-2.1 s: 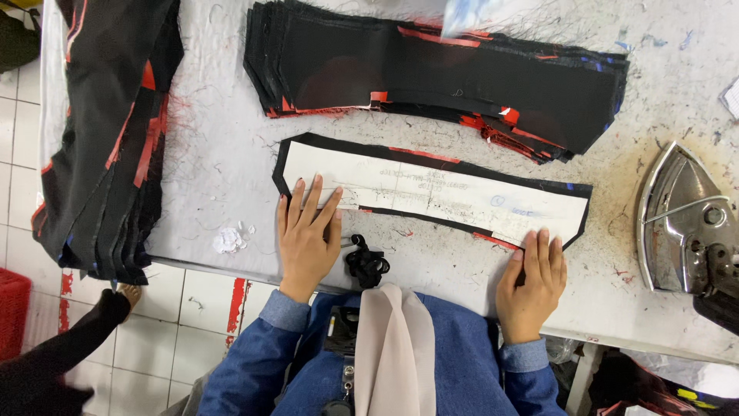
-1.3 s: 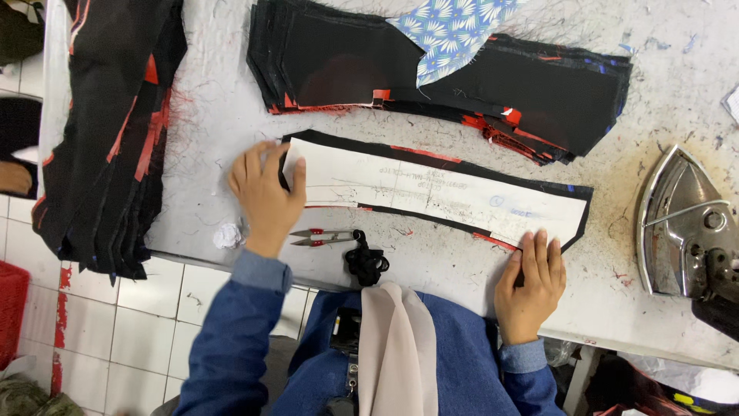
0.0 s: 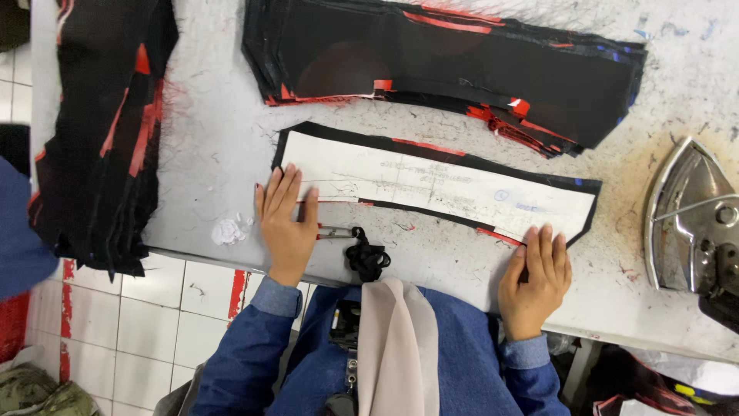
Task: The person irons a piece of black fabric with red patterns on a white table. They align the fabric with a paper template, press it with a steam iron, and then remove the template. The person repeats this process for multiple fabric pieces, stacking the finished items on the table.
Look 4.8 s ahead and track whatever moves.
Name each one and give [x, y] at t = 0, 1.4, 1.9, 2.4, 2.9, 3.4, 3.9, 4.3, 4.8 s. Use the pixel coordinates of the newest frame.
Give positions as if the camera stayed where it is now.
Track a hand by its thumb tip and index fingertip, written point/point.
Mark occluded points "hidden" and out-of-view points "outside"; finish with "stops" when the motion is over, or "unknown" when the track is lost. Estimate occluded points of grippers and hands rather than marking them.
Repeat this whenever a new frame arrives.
red-handled thread snips: [331, 232] [331, 232] [331, 232] [307, 238] [485, 255] [498, 255] [502, 241] stops
left hand: [311, 191]/[301, 174] [311, 187]/[301, 171] [303, 191]/[298, 173] [240, 218]/[246, 208] [424, 217]/[433, 204] [495, 226]/[513, 220] stops
right hand: [523, 248]/[531, 228] [523, 247]/[533, 228] [520, 249]/[535, 230] [325, 263]/[321, 233] [476, 268]/[476, 256] [497, 256]/[477, 269] [498, 244]/[481, 260] stops

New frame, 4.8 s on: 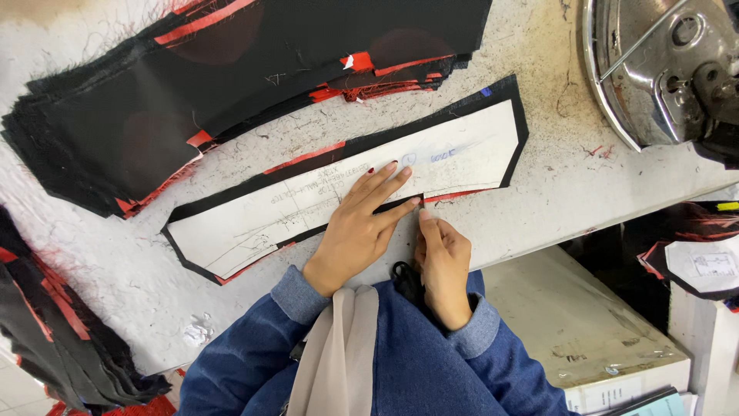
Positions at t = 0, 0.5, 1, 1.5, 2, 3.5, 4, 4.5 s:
red-handled thread snips: [423, 213] [425, 228] [310, 261] [284, 257] [290, 256] [236, 317] stops
left hand: [403, 210]/[422, 200] [388, 215]/[411, 206] [247, 250]/[247, 219] [246, 249]/[243, 216] [248, 253]/[244, 219] [399, 229]/[390, 204] [399, 204]/[382, 196] [403, 197]/[383, 196]
right hand: [424, 212]/[415, 236] [429, 228]/[416, 255] [310, 266]/[307, 295] [278, 264]/[275, 294] [282, 261]/[281, 289] [432, 211]/[425, 205] [430, 189]/[426, 185] [701, 34]/[703, 39]

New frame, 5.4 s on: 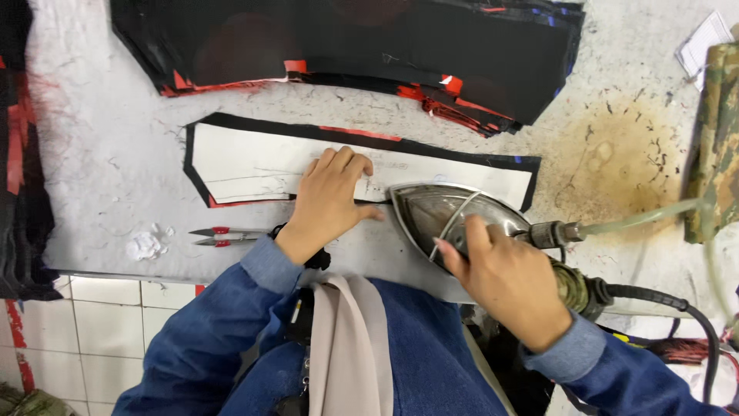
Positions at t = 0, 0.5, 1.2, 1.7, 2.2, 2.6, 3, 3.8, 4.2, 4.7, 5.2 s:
steam iron: [485, 237] [504, 241] [461, 230] [474, 249] [417, 228] [451, 221] [402, 236] [411, 227] [329, 218] [336, 214] [344, 215]
left hand: [384, 218]/[366, 179] [381, 201]/[366, 179] [346, 196]/[333, 197] [345, 189]/[333, 191] [319, 202]/[316, 189] [320, 198]/[309, 195] [315, 193]/[304, 186] [297, 197]/[270, 179] [238, 202]/[218, 189] [224, 207]/[207, 194] [222, 206]/[207, 193]
right hand: [437, 246]/[476, 238] [485, 265]/[503, 238] [416, 252]/[447, 223] [442, 295]/[461, 261] [364, 244]/[399, 230] [409, 229]/[444, 209] [347, 270]/[384, 243] [372, 262]/[398, 230] [274, 237]/[315, 222] [256, 242]/[296, 210] [265, 233]/[297, 210]

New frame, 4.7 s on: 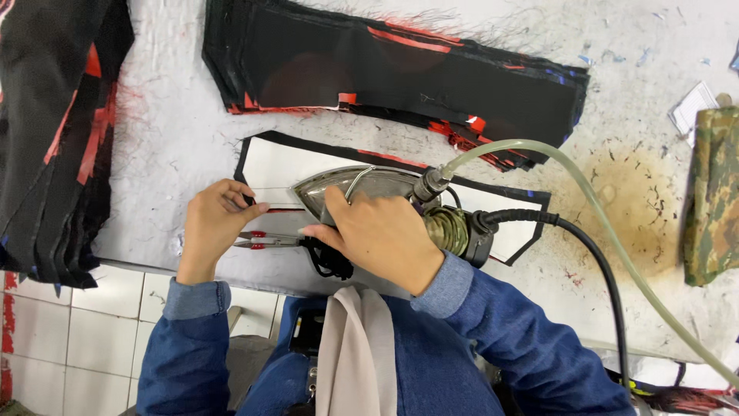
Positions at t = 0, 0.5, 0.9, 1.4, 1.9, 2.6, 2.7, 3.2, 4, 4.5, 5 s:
white paper template: [390, 187] [394, 187] [394, 188] [398, 189] [427, 195] [429, 299] [461, 297] stops
black and red fabric piece: [390, 183] [391, 182] [389, 185] [391, 186] [393, 185] [393, 188] [395, 188] [424, 101] [409, 74] stops
black and red fabric piece: [40, 104] [40, 104] [40, 104] [40, 104] [40, 104] [40, 104] [40, 104] [40, 104] outside outside [344, 242]
steam iron: [387, 210] [396, 212] [516, 233] [673, 245] stops
left hand: [266, 211]/[252, 198] [265, 210]/[252, 197] [265, 212]/[253, 199] [271, 209]/[255, 199] [266, 210]/[232, 195] [259, 172]/[236, 161] [270, 170]/[241, 162] [236, 61]/[235, 46] [4, 182]/outside outside [430, 332]/[424, 327]
right hand: [307, 234]/[343, 211] [315, 228]/[344, 211] [459, 255]/[484, 247] [569, 205]/[587, 180] [442, 211]/[469, 191] [491, 264]/[496, 242] [513, 232]/[542, 226] [575, 138]/[609, 131] [544, 169]/[553, 156] [544, 168]/[553, 157] [398, 244]/[386, 229]

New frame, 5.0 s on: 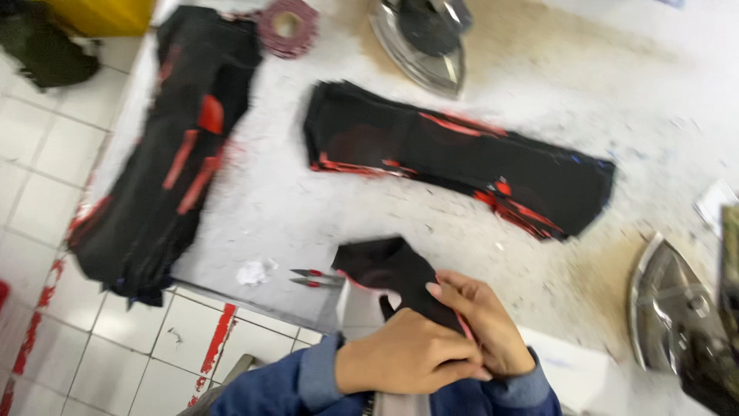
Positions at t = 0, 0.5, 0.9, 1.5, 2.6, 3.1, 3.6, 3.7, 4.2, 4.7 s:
black and red fabric piece: [404, 277] [500, 303] [442, 290] [442, 260] [471, 280] stops
small white sticker: hidden hidden [390, 294] [386, 264] [459, 328] [457, 339] [458, 348] [458, 349] [465, 347] [475, 324]
left hand: [476, 365]/[469, 363] [336, 277]/[354, 282] [318, 261]/[323, 249] [378, 263]/[376, 236] [449, 334]/[433, 302] [438, 350]/[412, 330] [447, 354]/[414, 334] [445, 355]/[414, 335] [445, 352]/[415, 336] [459, 345]/[431, 325]
right hand: [440, 290]/[427, 277] [564, 340]/[573, 322] [570, 327]/[560, 314] [468, 297]/[461, 283] [467, 338]/[467, 329] [459, 350]/[461, 348] [465, 358]/[465, 352] [465, 357]/[465, 355] [468, 357]/[468, 345] [483, 327]/[482, 332]

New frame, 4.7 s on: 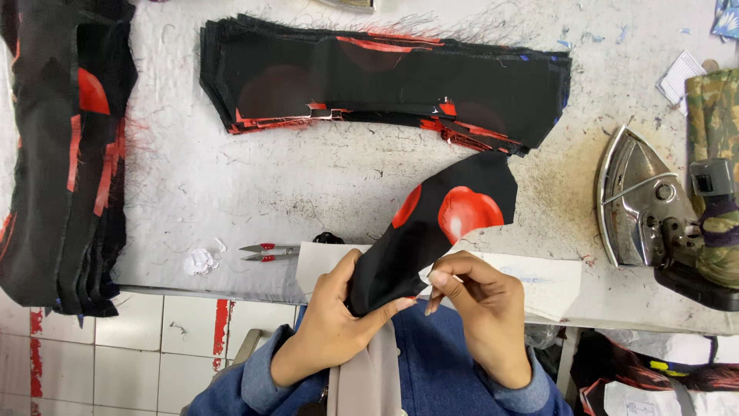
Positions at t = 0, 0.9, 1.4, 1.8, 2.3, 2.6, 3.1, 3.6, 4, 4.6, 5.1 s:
black and red fabric piece: [418, 231] [380, 221] [380, 221] [380, 221] [387, 223] [476, 235] [407, 215] [409, 203] [400, 195] [394, 194] [393, 193]
small white sticker: [426, 275] [359, 277] [315, 285] [185, 285] hidden hidden hidden hidden hidden hidden hidden
left hand: [411, 300]/[380, 285] [346, 280]/[320, 270] [301, 298]/[268, 301] [186, 274]/[189, 285] [259, 279]/[236, 217] [370, 287]/[385, 237] [285, 203]/[274, 200] [253, 185]/[256, 180] [252, 169]/[250, 167] [230, 172]/[218, 166] [296, 178]/[298, 169]
right hand: [435, 276]/[435, 282] [370, 259]/[365, 254] [323, 282]/[323, 263] [356, 257]/[348, 255] [307, 271]/[288, 271] [508, 340]/[549, 322] [504, 251]/[510, 246] [551, 202]/[555, 211] [538, 195]/[541, 207] [554, 200]/[572, 195] [466, 191]/[461, 179]

